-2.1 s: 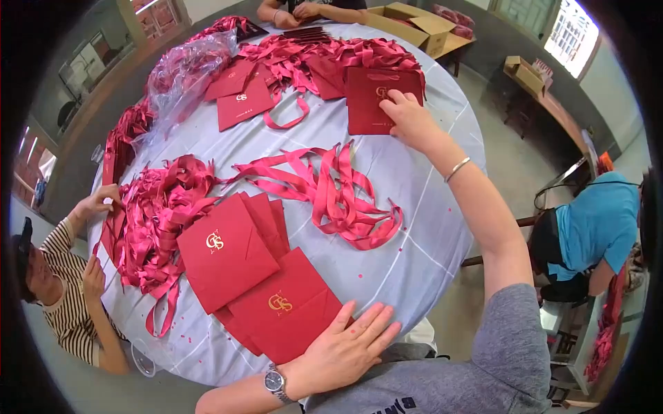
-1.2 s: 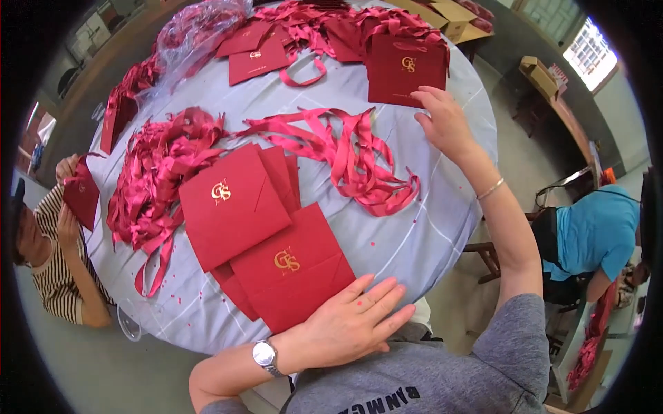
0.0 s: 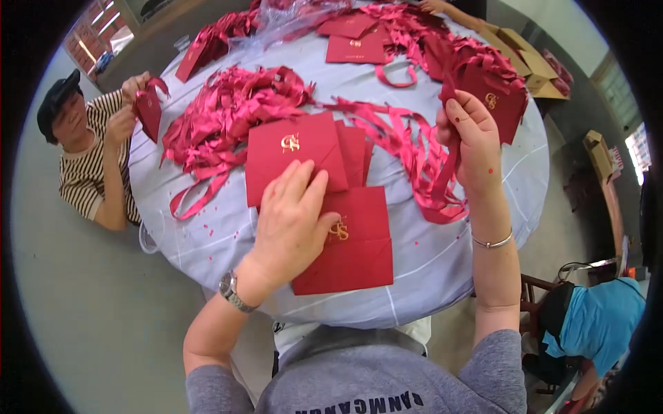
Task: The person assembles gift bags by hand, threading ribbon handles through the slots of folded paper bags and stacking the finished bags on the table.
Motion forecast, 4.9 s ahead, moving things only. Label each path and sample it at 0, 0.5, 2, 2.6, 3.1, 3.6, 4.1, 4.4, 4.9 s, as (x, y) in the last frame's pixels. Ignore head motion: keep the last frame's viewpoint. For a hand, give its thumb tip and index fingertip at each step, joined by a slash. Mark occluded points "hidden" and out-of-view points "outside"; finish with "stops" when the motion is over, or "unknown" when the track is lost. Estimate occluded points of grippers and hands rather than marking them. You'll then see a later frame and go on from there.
red paper gift bag with gold logo: (295, 152) (290, 163) (348, 235) (346, 217) (338, 223) (336, 225) (336, 224) (337, 227) (341, 229)
pink satin ribbon: (449, 160) (407, 167) (408, 198) (406, 170) (356, 187) (360, 189) (358, 185) hidden hidden
left hand: (328, 217)/(323, 176) (266, 181)/(244, 154) (338, 204)/(343, 175) (328, 192)/(326, 172) (341, 199)/(345, 185) stops
right hand: (449, 102)/(441, 94) (396, 146)/(387, 153) (383, 173)/(374, 174) (399, 148)/(394, 130) (362, 189)/(366, 186) (363, 192)/(371, 195) (357, 182)/(369, 189) stops

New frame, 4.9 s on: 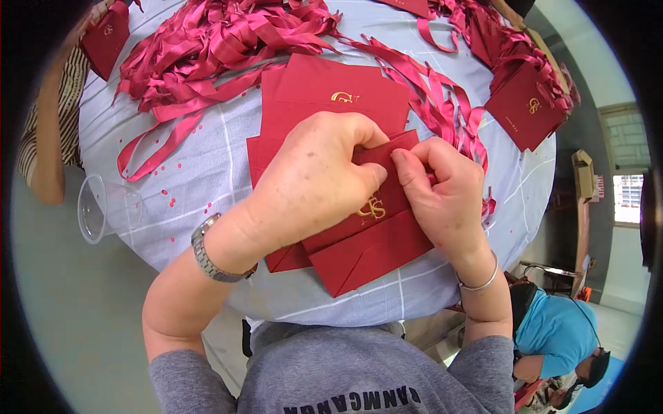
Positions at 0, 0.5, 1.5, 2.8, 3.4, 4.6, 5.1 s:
red paper gift bag with gold logo: (365, 215) (367, 223) (363, 250) (389, 182) (375, 164) (370, 209) (377, 210)
pink satin ribbon: hidden hidden (408, 194) (426, 149) (430, 117) (368, 123) (362, 110)
left hand: (370, 171)/(371, 152) (366, 168)/(383, 143) (371, 188)/(384, 179) (331, 150)/(327, 138) (305, 124)/(297, 99) (344, 153)/(344, 142) (366, 158)/(352, 156)
right hand: (397, 154)/(406, 167) (398, 154)/(408, 155) (374, 216)/(407, 182) (489, 156)/(481, 139) (483, 145)/(479, 131) (383, 179)/(369, 151) (375, 154)/(376, 137)

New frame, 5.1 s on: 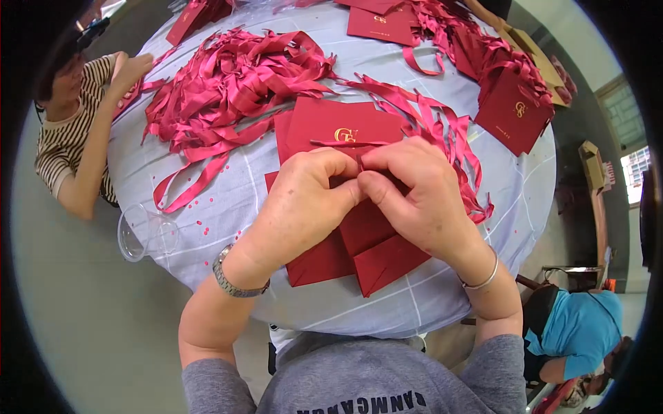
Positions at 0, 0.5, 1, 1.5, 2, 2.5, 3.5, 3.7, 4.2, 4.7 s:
pink satin ribbon: (357, 144) (370, 146) (370, 152) (380, 149) (375, 144) (375, 153) (372, 153) (371, 154) (366, 150) (362, 143)
left hand: (366, 183)/(355, 183) (361, 207)/(361, 186) (357, 207)/(360, 196) (354, 204)/(359, 192) (354, 191)/(360, 180) (358, 193)/(361, 184) (346, 209)/(355, 188) (343, 205)/(351, 186) (355, 202)/(366, 180) (355, 197)/(356, 183)
right hand: (372, 179)/(371, 165) (391, 198)/(390, 182) (387, 206)/(387, 201) (388, 206)/(388, 201) (391, 195)/(395, 189) (390, 202)/(388, 192) (388, 202)/(388, 192) (387, 204)/(385, 194) (386, 196)/(387, 171) (383, 195)/(380, 177)

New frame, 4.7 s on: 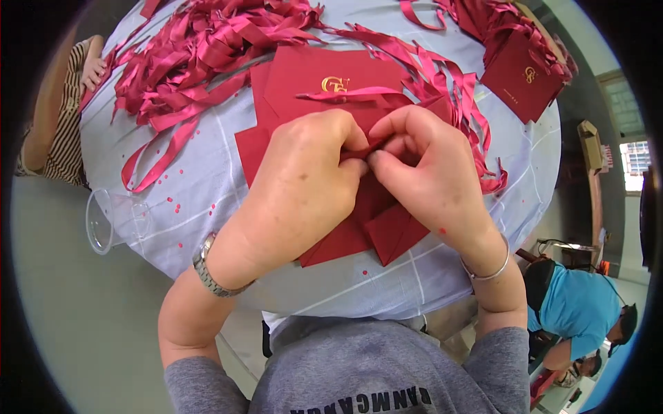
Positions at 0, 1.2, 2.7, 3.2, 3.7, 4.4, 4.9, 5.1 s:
red paper gift bag with gold logo: (385, 197) (394, 144) (359, 136) (375, 83) (409, 119) (363, 189) (364, 194) (363, 199)
pink satin ribbon: (357, 95) (423, 147) (323, 100) (291, 74) (376, 21) (370, 100) (368, 105) (376, 111)
pink satin ribbon: hidden hidden hidden hidden hidden (461, 139) (486, 149) (456, 143)
left hand: (350, 159)/(351, 142) (319, 134)/(330, 132) (305, 75)/(300, 74) (251, 66)/(252, 56) (377, 77)/(375, 36) (344, 133)/(345, 116) (346, 144)/(342, 120) (350, 147)/(345, 130)
right hand: (383, 156)/(379, 136) (467, 137)/(487, 102) (387, 187)/(400, 119) (446, 165)/(441, 106) (471, 154)/(456, 109) (463, 145)/(461, 133) (484, 173)/(489, 160) (455, 141)/(462, 141)

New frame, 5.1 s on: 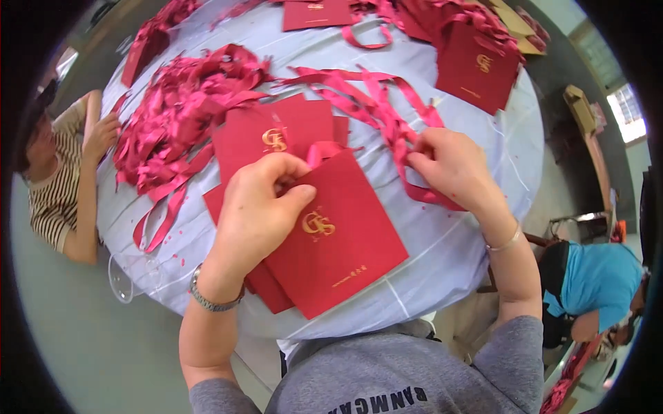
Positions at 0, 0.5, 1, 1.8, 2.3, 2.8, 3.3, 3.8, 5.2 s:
red paper gift bag with gold logo: (326, 232) (321, 245) (315, 250) (317, 256) (328, 246) (328, 262) (349, 264) (357, 244) (344, 232)
pink satin ribbon: (322, 151) (315, 156) (314, 158) (305, 159) (305, 151) (310, 158) (285, 209) (296, 188) (298, 154)
pink satin ribbon: (416, 155) (407, 141) (397, 146) (385, 134) hidden hidden hidden hidden (419, 193)
left hand: (305, 189)/(300, 175) (311, 202)/(317, 187) (312, 203)/(320, 190) (303, 201)/(311, 194) (302, 188)/(310, 171) (313, 203)/(333, 191) (243, 157)/(244, 146) (297, 240)/(291, 225) (284, 207)/(279, 195)
right hand: (415, 154)/(423, 152) (351, 197)/(348, 186) (344, 202)/(346, 195) (332, 189)/(335, 185) (328, 183)/(331, 163) (335, 222)/(342, 186) (358, 228)/(371, 192) (366, 194)/(378, 165) (557, 240)/(501, 221)

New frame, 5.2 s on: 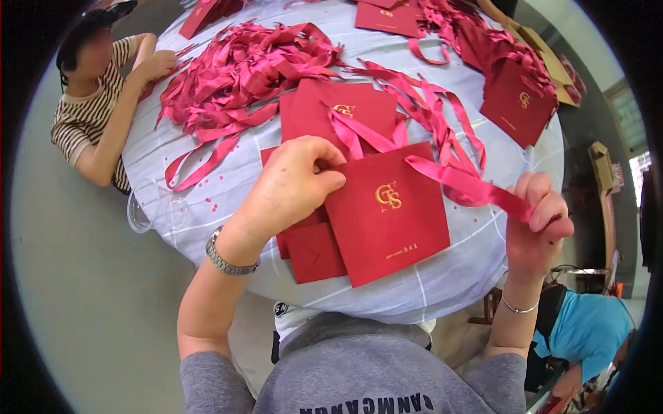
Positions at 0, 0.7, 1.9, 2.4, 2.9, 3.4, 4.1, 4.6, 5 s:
red paper gift bag with gold logo: (387, 212) (374, 217) (370, 217) (371, 213) (375, 191) (380, 159) (373, 164) (370, 165) (367, 169)
pink satin ribbon: (363, 132) (349, 144) (355, 135) (346, 122) (347, 133) (324, 125) (310, 127) (307, 141) (304, 139)
pink satin ribbon: (466, 184) (405, 169) (408, 155) (402, 148) (395, 140) (386, 164) (357, 144) (367, 142) (364, 145)
left hand: (338, 176)/(334, 165) (333, 196)/(335, 182) (339, 201)/(344, 180) (328, 178)/(338, 161) (325, 191)/(339, 180) (308, 169)/(317, 165) (278, 146)/(276, 141) (268, 150)/(265, 145) (263, 142)/(260, 137)
right hand: (572, 238)/(528, 221) (369, 207)/(375, 195) (365, 186)/(370, 184) (363, 179)/(365, 153) (354, 202)/(357, 170) (379, 235)/(382, 216) (387, 183)/(374, 165) (385, 139)/(384, 137) (383, 144)/(388, 134)

